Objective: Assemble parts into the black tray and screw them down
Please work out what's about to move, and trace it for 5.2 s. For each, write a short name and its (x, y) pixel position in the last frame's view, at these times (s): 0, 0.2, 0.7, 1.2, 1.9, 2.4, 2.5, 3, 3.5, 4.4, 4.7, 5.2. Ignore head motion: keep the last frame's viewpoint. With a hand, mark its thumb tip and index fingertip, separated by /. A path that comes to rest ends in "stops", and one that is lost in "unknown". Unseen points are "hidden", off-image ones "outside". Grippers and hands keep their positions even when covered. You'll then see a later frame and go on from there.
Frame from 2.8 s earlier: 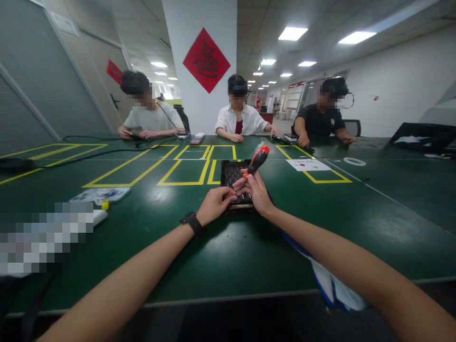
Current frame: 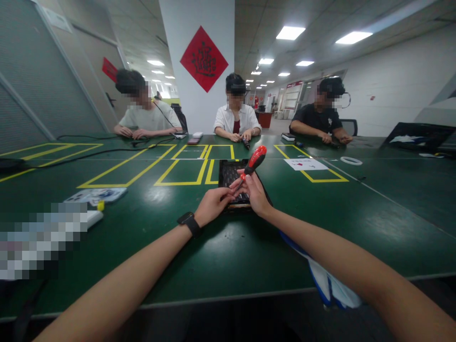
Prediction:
red and black screwdriver: (248, 169) (249, 170) (251, 170) (250, 170) (276, 166) (272, 169) (271, 171) (275, 168) (271, 173) (271, 174) (267, 174) (264, 169)
left hand: (235, 198)/(236, 197) (236, 199)/(235, 197) (234, 197)/(237, 196) (236, 199)/(232, 198) (232, 194)/(235, 193) (233, 194)/(235, 198) (233, 194)/(235, 198) (234, 196)/(235, 187) (236, 199)/(236, 196) (235, 198)/(237, 194) stops
right hand: (249, 176)/(240, 173) (248, 177)/(241, 173) (247, 177)/(241, 172) (247, 177)/(241, 173) (268, 165)/(267, 163) (264, 170)/(265, 176) (264, 170)/(264, 175) (263, 167)/(265, 173) (258, 170)/(261, 178) (260, 170)/(263, 177) (253, 172)/(255, 179) (258, 170)/(251, 174)

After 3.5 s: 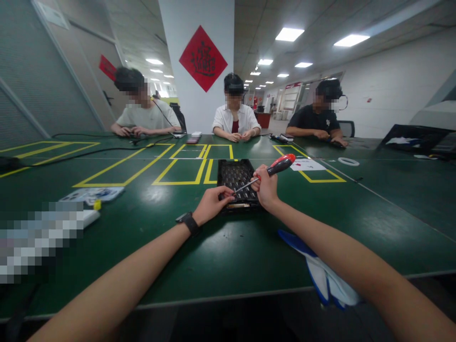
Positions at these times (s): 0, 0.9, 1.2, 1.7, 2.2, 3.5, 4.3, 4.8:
red and black screwdriver: (269, 172) (270, 173) (265, 173) (262, 168) (266, 168) (270, 168) (263, 165) (259, 164)
left hand: (235, 198)/(235, 195) (234, 198)/(235, 193) (233, 198)/(235, 192) (235, 200)/(235, 191) (236, 199)/(242, 199) (237, 200)/(243, 201) (248, 194)/(250, 195) (250, 195)/(249, 194)
right hand: (257, 170)/(260, 177) (258, 170)/(262, 177) (252, 172)/(254, 178) (257, 170)/(250, 173) (262, 170)/(255, 175) (266, 168)/(259, 173) (261, 168)/(254, 168) (257, 169)/(250, 168)

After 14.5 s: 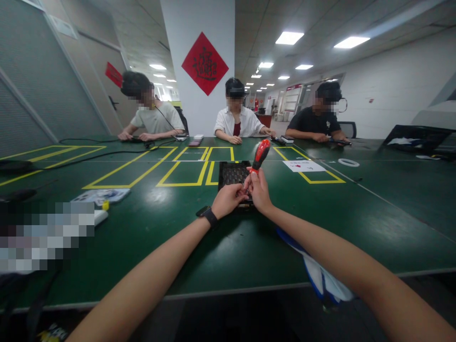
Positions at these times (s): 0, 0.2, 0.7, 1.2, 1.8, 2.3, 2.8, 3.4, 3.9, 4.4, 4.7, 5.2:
red and black screwdriver: (255, 166) (253, 166) (254, 167) (256, 166) (256, 166) (255, 166) (263, 170) (263, 177) (258, 177) (269, 175) (276, 173) (276, 176)
left hand: (247, 197)/(244, 196) (246, 196)/(245, 195) (248, 197)/(243, 195) (245, 194)/(245, 196) (246, 196)/(244, 196) (249, 196)/(245, 195) (242, 188)/(242, 181) (247, 197)/(241, 202) (248, 198)/(241, 203) (247, 198)/(241, 204) (243, 192)/(240, 192) (240, 190)/(239, 186)

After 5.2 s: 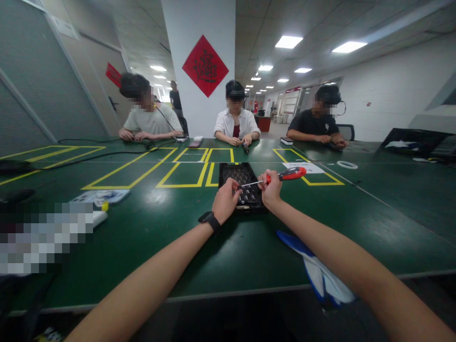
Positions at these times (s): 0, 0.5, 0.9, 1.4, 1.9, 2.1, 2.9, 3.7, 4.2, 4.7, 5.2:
red and black screwdriver: (276, 178) (276, 178) (276, 179) (272, 177) (272, 177) (272, 176) (271, 175) (272, 175) (272, 175) (260, 168) (261, 167)
left hand: (240, 191)/(239, 187) (239, 192)/(242, 190) (238, 192)/(242, 191) (238, 194)/(242, 191) (241, 198)/(245, 191) (241, 196)/(245, 190) (241, 196)/(248, 203) (242, 197)/(247, 204) (250, 200)/(249, 197) stops
right hand: (269, 169)/(268, 182) (269, 170)/(268, 185) (266, 172)/(267, 186) (259, 171)/(258, 183) (261, 170)/(258, 185) (262, 171)/(259, 186) (261, 171)/(259, 187) (264, 171)/(261, 185) (263, 170)/(261, 185) (256, 174)/(253, 177) (256, 175)/(251, 175)

